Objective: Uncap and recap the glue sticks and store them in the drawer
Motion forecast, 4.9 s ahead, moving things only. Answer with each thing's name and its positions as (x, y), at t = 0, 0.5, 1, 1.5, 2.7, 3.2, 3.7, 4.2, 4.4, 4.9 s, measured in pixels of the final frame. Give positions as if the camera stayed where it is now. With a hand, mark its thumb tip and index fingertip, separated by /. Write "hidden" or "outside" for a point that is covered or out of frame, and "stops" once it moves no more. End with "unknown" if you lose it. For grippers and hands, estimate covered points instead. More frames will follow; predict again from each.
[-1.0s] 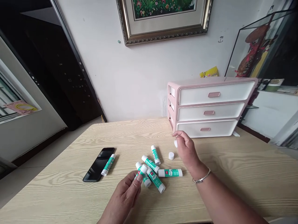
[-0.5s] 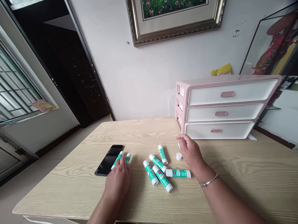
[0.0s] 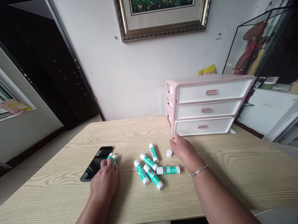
green and white glue stick: (114, 161) (113, 160) (126, 162) (126, 162) (126, 162) (126, 162) (126, 162) (126, 162) (126, 162) (126, 159)
green and white glue stick: (154, 153) (154, 153) (152, 150) (153, 152) (141, 155) (151, 165) (134, 162) (120, 159) stops
left hand: (115, 164)/(113, 164) (116, 164)/(115, 162) (140, 153)/(140, 154) (142, 155)/(143, 158) (144, 157)/(145, 153) (156, 168)/(155, 166) unknown
right hand: (173, 141)/(172, 139) (170, 144)/(170, 144) (152, 158)/(153, 159) (159, 155)/(154, 149) (152, 151)/(148, 149) (153, 154)/(147, 153) (169, 143)/(164, 143) (171, 137)/(167, 137) (169, 139)/(165, 139) (169, 138)/(165, 139)

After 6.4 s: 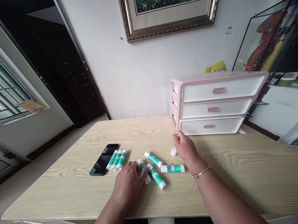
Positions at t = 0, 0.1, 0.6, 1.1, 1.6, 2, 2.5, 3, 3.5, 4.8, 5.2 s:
green and white glue stick: (144, 172) (144, 172) (136, 163) (147, 154) (155, 157) (156, 164) (131, 160) (129, 159) stops
green and white glue stick: (153, 159) (153, 159) (153, 159) (153, 159) (153, 159) (153, 159) (153, 159) (153, 159) (154, 159) (143, 151) (142, 154)
white glue stick cap: hidden hidden hidden hidden hidden hidden (179, 138) hidden hidden (178, 145) (178, 145)
left hand: (144, 166)/(139, 173) (144, 166)/(140, 173) (138, 163)/(136, 168) (151, 157)/(151, 154) (159, 164)/(160, 158) (159, 167)/(161, 176) (130, 165)/(131, 157) (132, 163)/(130, 158) (148, 160)/(149, 152) (148, 155)/(149, 151) (148, 158)/(148, 153)
right hand: (175, 135)/(173, 136) (176, 135)/(174, 135) (184, 143)/(181, 139) (173, 136)/(172, 140) (158, 149)/(155, 151) (168, 146)/(162, 147) (181, 132)/(177, 132) (183, 138)/(182, 136) (179, 142)/(175, 138) (151, 152)/(148, 146) (154, 151)/(150, 149)

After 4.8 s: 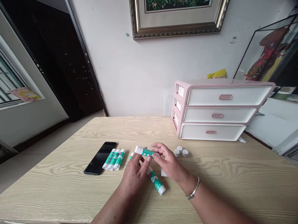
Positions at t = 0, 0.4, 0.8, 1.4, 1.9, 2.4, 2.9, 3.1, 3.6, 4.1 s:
green and white glue stick: (146, 152) (144, 155) (155, 164) (165, 177) (143, 163) (139, 163) (135, 159) (141, 161) stops
green and white glue stick: (156, 181) (156, 181) (156, 181) (156, 181) (156, 181) (156, 181) (156, 181) (160, 181) (155, 176) (161, 157)
left hand: (149, 157)/(149, 153) (149, 160)/(149, 155) (158, 170)/(156, 167) (159, 180)/(159, 188) (137, 165)/(137, 158) (134, 165)/(131, 159) (135, 164)/(133, 164) (148, 173)/(150, 167) (150, 178)/(152, 174) (155, 162)/(154, 157)
right hand: (153, 154)/(150, 148) (156, 154)/(152, 151) (154, 156)/(150, 155) (165, 155)/(159, 156) (184, 136)/(184, 135) (186, 145)/(183, 143) (182, 141)/(179, 146) (176, 141)/(174, 142) (168, 143)/(165, 143) (164, 146)/(161, 150)

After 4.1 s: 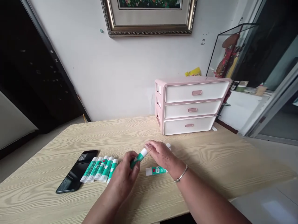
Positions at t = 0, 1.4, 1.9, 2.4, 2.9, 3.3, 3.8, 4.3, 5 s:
green and white glue stick: (138, 159) (125, 169) (124, 168) (120, 168) (119, 167) (117, 174) stops
green and white glue stick: (157, 170) (157, 170) (157, 170) (157, 170) (155, 171) (148, 167) (138, 168) (140, 177) hidden
white glue stick cap: hidden hidden (165, 149) (163, 155) (164, 156) stops
left hand: (139, 163)/(138, 158) (128, 170)/(127, 164) (123, 171)/(122, 165) (120, 172)/(121, 165) (127, 173)/(129, 171) (132, 175)/(134, 171) (144, 168)/(144, 161) (148, 177)/(148, 181) unknown
right hand: (146, 145)/(145, 150) (164, 133)/(164, 131) (167, 151)/(161, 149) (166, 152)/(161, 150) (156, 173)/(151, 167) (149, 170)/(145, 167) (138, 157)/(139, 160) (142, 163)/(135, 165) (168, 137)/(164, 135)

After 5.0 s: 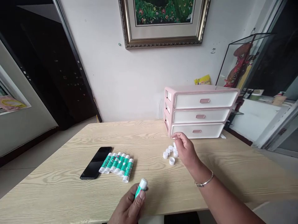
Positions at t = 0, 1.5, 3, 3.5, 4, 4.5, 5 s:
green and white glue stick: (106, 162) (106, 160) hidden hidden (128, 160) (125, 161) hidden
green and white glue stick: (116, 162) (117, 160) hidden hidden (130, 175) stops
green and white glue stick: (111, 163) (111, 160) hidden hidden (129, 168) (123, 170) (123, 170)
green and white glue stick: (120, 164) (119, 164) (133, 179) (130, 183) stops
green and white glue stick: (124, 166) (124, 166) (142, 163) stops
green and white glue stick: (128, 170) (128, 170) (147, 162) (145, 163) (146, 162) (145, 160) (145, 160)
green and white glue stick: hidden (134, 173) hidden hidden (151, 161) (149, 164) (149, 164)
right hand: (176, 141)/(172, 139) (162, 168)/(159, 154) (147, 171)/(142, 157) (147, 171)/(139, 156) (147, 163)/(145, 153) (146, 150)/(144, 154) (154, 128)/(154, 148)

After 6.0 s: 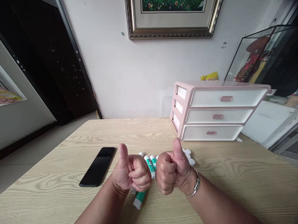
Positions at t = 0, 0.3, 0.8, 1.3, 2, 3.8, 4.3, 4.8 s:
green and white glue stick: hidden hidden hidden hidden hidden (138, 158) (138, 158) (137, 150)
white glue stick cap: hidden hidden hidden hidden hidden (178, 159) (178, 159) (166, 152)
left hand: (122, 143)/(129, 172) (124, 143)/(131, 173) (127, 142)/(133, 172) (126, 142)/(132, 172) (123, 143)/(130, 172) (136, 160)/(135, 163) (141, 157)/(135, 162) (141, 150)/(138, 153)
right hand: (174, 138)/(173, 166) (173, 136)/(173, 165) (169, 137)/(171, 164) (170, 137)/(171, 165) (174, 136)/(173, 162) (181, 160)/(184, 160) (182, 166)/(181, 163) (167, 145)/(162, 146)

